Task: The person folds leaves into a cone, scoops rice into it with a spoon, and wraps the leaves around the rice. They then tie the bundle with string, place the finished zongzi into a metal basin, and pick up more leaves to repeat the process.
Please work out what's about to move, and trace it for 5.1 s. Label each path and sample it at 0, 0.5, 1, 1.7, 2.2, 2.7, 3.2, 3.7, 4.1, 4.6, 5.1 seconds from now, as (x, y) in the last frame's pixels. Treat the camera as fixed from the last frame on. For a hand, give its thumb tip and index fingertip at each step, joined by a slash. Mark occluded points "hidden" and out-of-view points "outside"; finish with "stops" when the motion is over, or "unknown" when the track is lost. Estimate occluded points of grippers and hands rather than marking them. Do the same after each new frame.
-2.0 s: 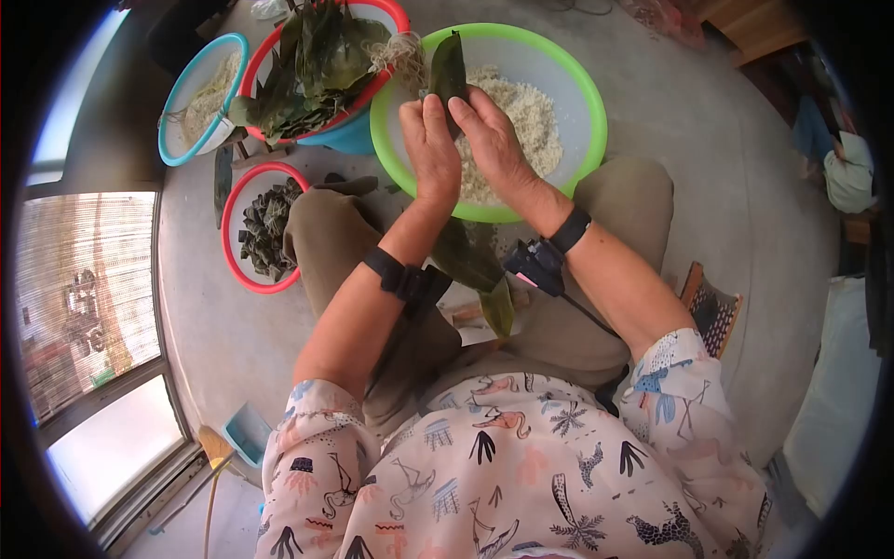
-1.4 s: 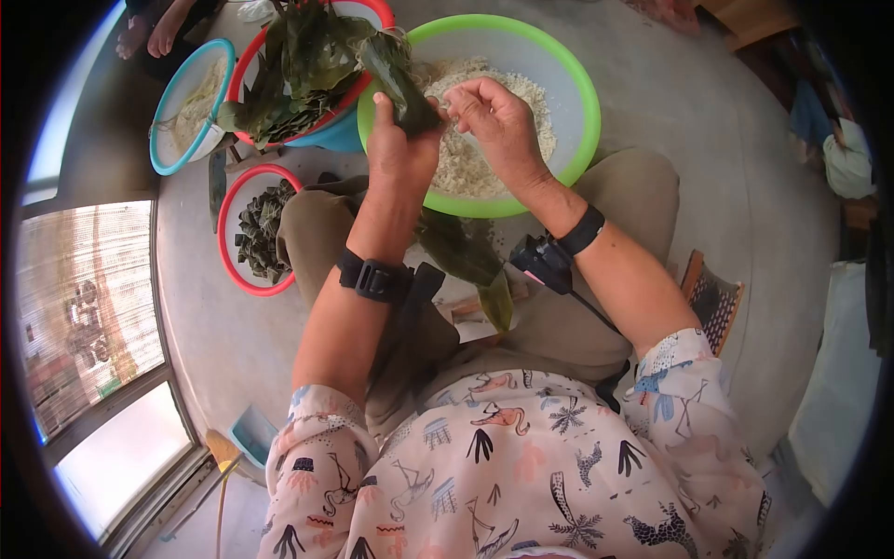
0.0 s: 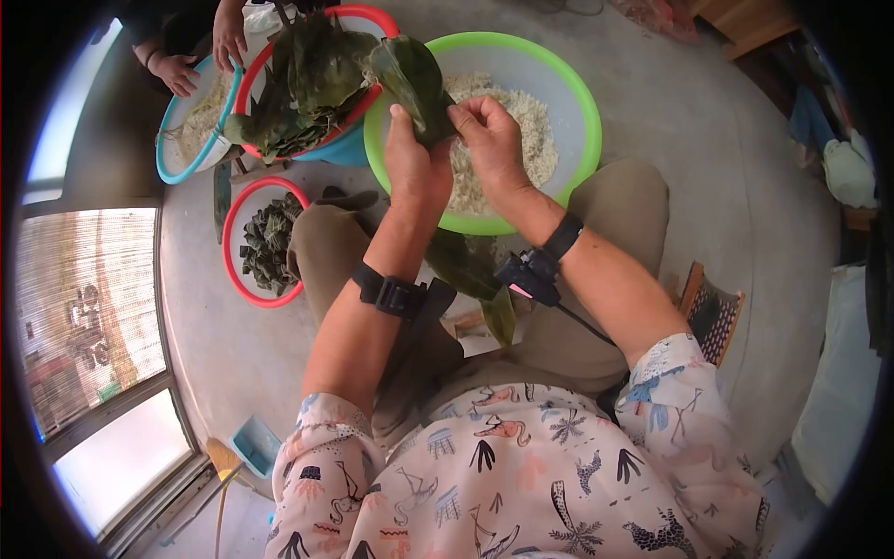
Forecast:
leaf-wrapped zongzi: (420, 98) (406, 98) (407, 92) (417, 93) (425, 91) (446, 90) (447, 92) (450, 88) (449, 86) (455, 91) (458, 95)
left hand: (392, 110)/(420, 93) (378, 112)/(401, 104) (383, 105)/(406, 110) (393, 105)/(409, 112) (398, 102)/(415, 112) (425, 101)/(421, 105) (425, 102)/(418, 94) (434, 102)/(428, 96) (439, 100)/(429, 91) (435, 105)/(429, 99) (441, 111)/(438, 100)
right hand: (450, 110)/(453, 116) (436, 111)/(442, 106) (425, 120)/(431, 110) (432, 121)/(428, 126) (441, 113)/(443, 109) (450, 103)/(439, 105) (454, 104)/(438, 105) (456, 100)/(438, 107) (456, 98)/(434, 92) (459, 98)/(444, 110) (460, 106)/(448, 115)

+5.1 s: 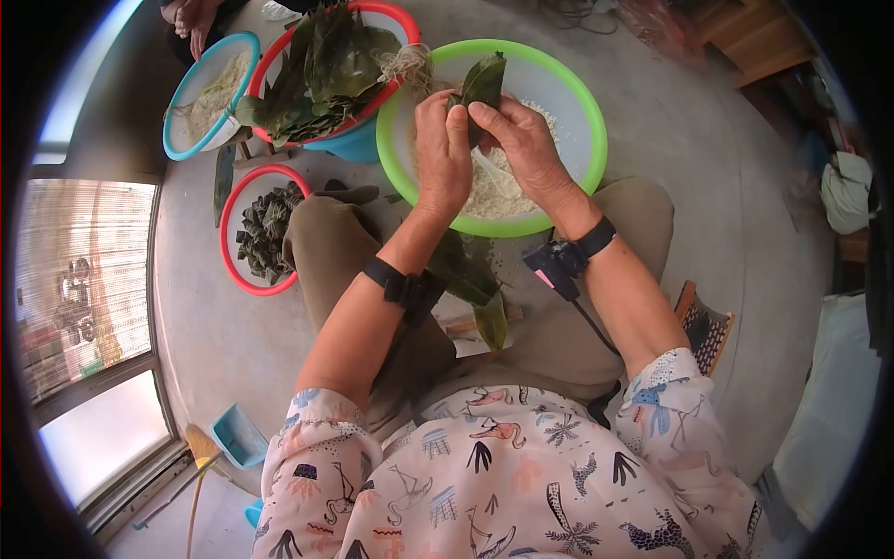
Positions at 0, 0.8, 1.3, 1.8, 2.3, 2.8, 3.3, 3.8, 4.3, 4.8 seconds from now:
leaf-wrapped zongzi: (478, 96) (470, 111) (461, 148) (455, 144) (444, 137) (436, 136) (426, 141) (378, 143) (365, 143) (375, 143)
piece of pale string: hidden hidden hidden hidden hidden hidden hidden hidden (424, 77) (452, 62)
left hand: (460, 110)/(456, 100) (449, 113)/(460, 129) (444, 121)/(470, 139) (433, 117)/(464, 130) (417, 114)/(453, 121) (409, 114)/(440, 120) (403, 118)/(437, 124) (349, 129)/(382, 132) (339, 130)/(368, 132) (348, 129)/(379, 132)
right hand: (480, 106)/(466, 114) (487, 113)/(478, 108) (486, 110)/(467, 104) (475, 121)/(465, 108) (470, 136)/(470, 126) (456, 144)/(451, 133) (455, 152)/(445, 140) (454, 93)/(454, 88) (428, 81)/(432, 75) (485, 46)/(484, 48)

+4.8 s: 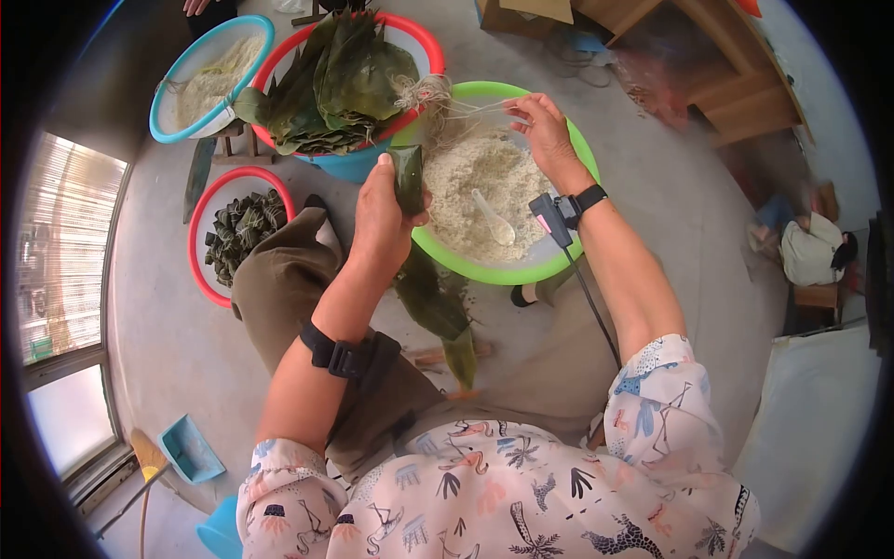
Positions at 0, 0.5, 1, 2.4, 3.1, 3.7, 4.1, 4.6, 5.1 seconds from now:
leaf-wrapped zongzi: (408, 179) (427, 174) (440, 174) (503, 155) (496, 169) (470, 178) (509, 216) (496, 188) (501, 171)
piece of pale string: (486, 108) (630, 135) (614, 178) (537, 154) (536, 168) (514, 191) (521, 201) (504, 182) (502, 166)
left hand: (383, 158)/(414, 168) (407, 155)/(429, 165) (420, 152)/(445, 165) (495, 122)/(517, 143) (498, 136)/(517, 161) (462, 149)/(465, 176) (508, 194)/(494, 203) (487, 176)/(490, 173) (471, 151)/(477, 158)
right hand: (522, 100)/(519, 101) (643, 146)/(643, 142) (627, 182)/(630, 171) (545, 159)/(539, 158) (547, 183)/(536, 164) (548, 204)/(548, 207) (536, 190)/(538, 186) (521, 177)/(517, 177) (512, 185)/(503, 184)

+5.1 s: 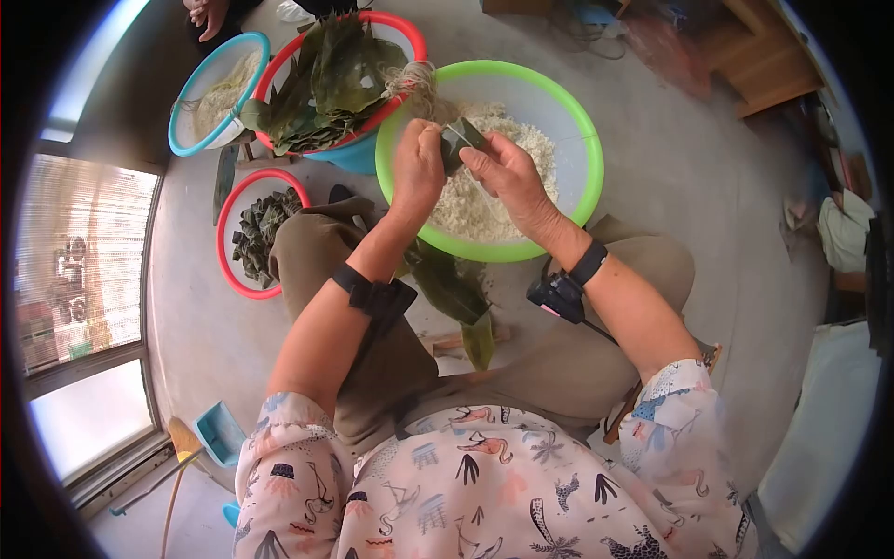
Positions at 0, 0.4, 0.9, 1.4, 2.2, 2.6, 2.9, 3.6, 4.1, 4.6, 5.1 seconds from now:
leaf-wrapped zongzi: (462, 143) (475, 131) (474, 132) (456, 147) (473, 122) (482, 123) (462, 122) (516, 173) (459, 123) (499, 186) (444, 134)
piece of pale string: (462, 137) (480, 121) (479, 122) (477, 149) (474, 117) (484, 117) (466, 120) (514, 170) (462, 123) (497, 181) (447, 132)
left hand: (431, 127)/(443, 134) (463, 134)/(461, 124) (451, 138)/(456, 125) (446, 160)/(443, 135) (442, 132)/(440, 124) (462, 141)/(454, 126) (450, 140)/(436, 127) (487, 186)/(481, 157) (434, 132)/(433, 128) (481, 196)/(484, 172) (423, 150)/(429, 138)
right hand: (466, 154)/(464, 155) (489, 136)/(486, 140) (488, 137)/(484, 138) (490, 160)/(496, 157) (474, 138)/(471, 144) (486, 135)/(481, 142) (474, 165)/(477, 176) (496, 142)/(497, 150) (486, 166)/(490, 169) (505, 154)/(509, 156) (494, 171)/(496, 178)

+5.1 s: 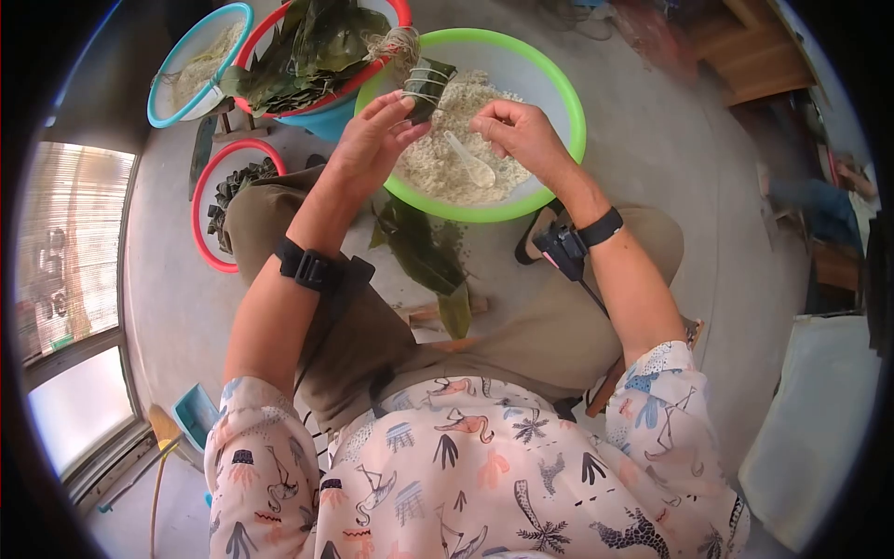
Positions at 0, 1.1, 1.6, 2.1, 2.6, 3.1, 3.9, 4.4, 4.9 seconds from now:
leaf-wrapped zongzi: (426, 88) (430, 203) (430, 204) (433, 207) (432, 203) (428, 205) (435, 196) (425, 199) (427, 199)
piece of pale string: (429, 87) (424, 194) (424, 190) (426, 191) (425, 195) (423, 190) (438, 189) (426, 190) (429, 190)
left hand: (404, 102)/(410, 93) (407, 209)/(410, 199) (417, 196)/(412, 192) (423, 184)/(426, 177) (402, 182)/(407, 181) (428, 200)/(424, 175) (432, 198)/(429, 191) (422, 191)/(424, 193) (424, 188)/(425, 194)
right hand: (476, 126)/(478, 134) (433, 191)/(438, 200) (429, 202)/(429, 194) (427, 196)/(426, 190) (431, 191)/(428, 189) (429, 193)/(428, 192) (445, 174)/(442, 169) (432, 197)/(440, 192) (435, 193)/(442, 193)

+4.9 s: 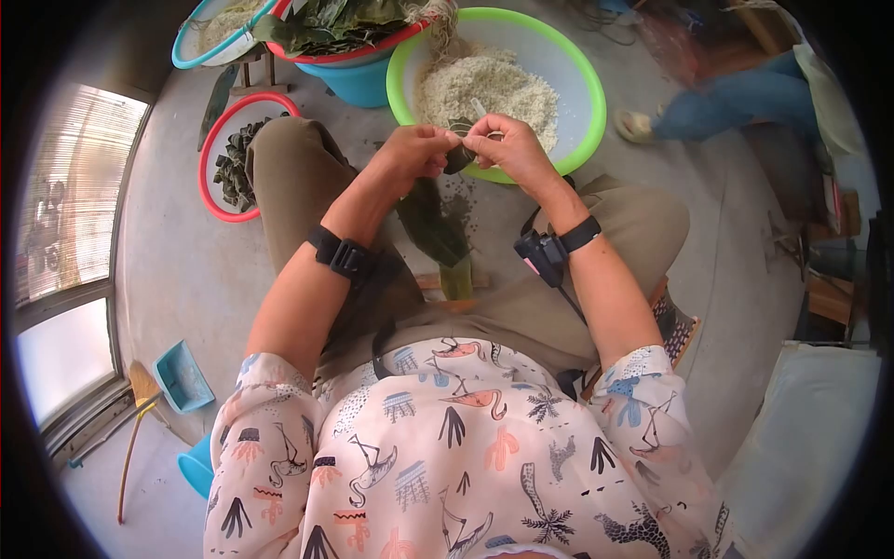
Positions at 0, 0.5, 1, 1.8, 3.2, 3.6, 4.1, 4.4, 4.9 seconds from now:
left hand: (456, 136)/(455, 143) (451, 146)/(445, 143) (438, 139)/(433, 140) (438, 147)/(430, 147) (464, 139)/(460, 128) (454, 138)/(449, 126) (464, 142)/(455, 132) (469, 146)/(460, 137) (461, 142)/(455, 137)
right hand: (468, 141)/(473, 142) (478, 139)/(480, 146) (481, 145)/(480, 148) (476, 143)/(478, 148) (471, 138)/(469, 138) (474, 135)/(471, 134) (475, 132)/(474, 133) (474, 132)/(475, 132) (476, 137)/(484, 117)

